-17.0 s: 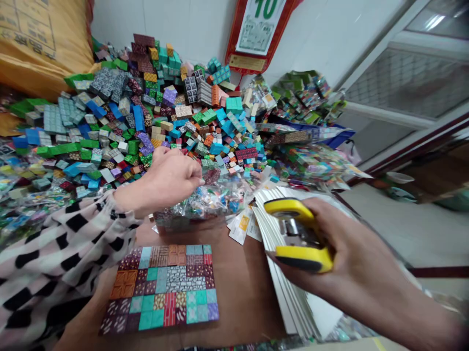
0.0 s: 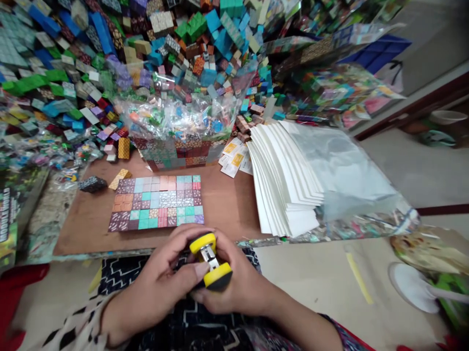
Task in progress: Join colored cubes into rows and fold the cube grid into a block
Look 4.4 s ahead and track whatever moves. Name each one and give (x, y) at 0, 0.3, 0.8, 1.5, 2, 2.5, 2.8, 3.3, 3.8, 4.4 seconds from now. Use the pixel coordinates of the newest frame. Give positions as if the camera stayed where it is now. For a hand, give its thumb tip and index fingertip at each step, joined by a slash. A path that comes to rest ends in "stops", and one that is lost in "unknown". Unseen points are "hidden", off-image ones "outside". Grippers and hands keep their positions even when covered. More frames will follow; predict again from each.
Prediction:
yellow and black stapler: (210, 260) (204, 273) (200, 283) (200, 277) (200, 271) (198, 268) (200, 268) (201, 265) (201, 265) (196, 253)
left hand: (203, 260)/(211, 230) (199, 288)/(211, 246) (197, 294)/(209, 256) (212, 304)/(210, 247) (212, 294)/(210, 244) (212, 291)/(209, 241) (214, 292)/(211, 242) (213, 287)/(211, 240) (212, 286)/(211, 240) (210, 269)/(199, 229)
right hand: (197, 301)/(191, 243) (190, 304)/(188, 247) (186, 306)/(187, 250) (183, 314)/(186, 251) (185, 312)/(187, 255) (183, 306)/(184, 251) (182, 311)/(185, 251) (183, 315)/(186, 249) (185, 309)/(187, 252) (193, 277)/(191, 241)

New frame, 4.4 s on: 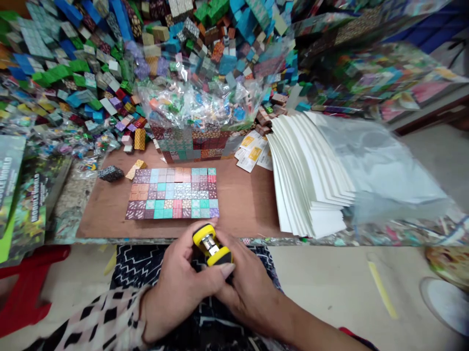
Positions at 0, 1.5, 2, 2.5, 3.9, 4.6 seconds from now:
yellow and black stapler: (212, 247) (215, 260) (221, 264) (220, 261) (223, 261) (225, 265)
left hand: (228, 264)/(215, 223) (227, 278)/(225, 232) (235, 287)/(229, 237) (231, 278)/(227, 240) (218, 277)/(227, 243) (215, 284)/(217, 248)
right hand: (209, 271)/(207, 234) (210, 284)/(208, 238) (209, 289)/(208, 237) (208, 283)/(207, 238) (214, 273)/(215, 244) (221, 264)/(222, 245)

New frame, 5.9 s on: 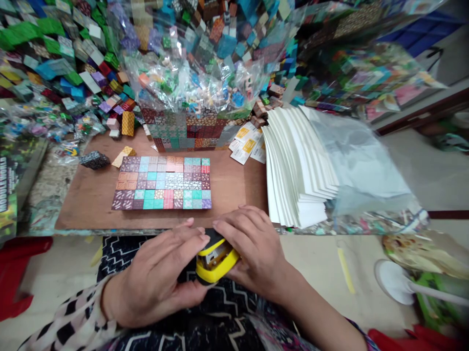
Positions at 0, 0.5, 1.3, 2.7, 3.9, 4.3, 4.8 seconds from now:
yellow and black stapler: (217, 257) (216, 254) (219, 259) (214, 249) (228, 246) (226, 250) (227, 252)
left hand: (205, 278)/(220, 237) (207, 281)/(215, 237) (207, 281)/(218, 244) (214, 275)/(208, 221) (211, 249)/(218, 220) (217, 262)/(209, 239) (222, 269)/(209, 242)
right hand: (211, 253)/(212, 227) (213, 250)/(212, 220) (218, 252)/(217, 230) (205, 280)/(205, 224) (255, 283)/(199, 215) (245, 226)/(193, 222) (241, 244)/(196, 223)

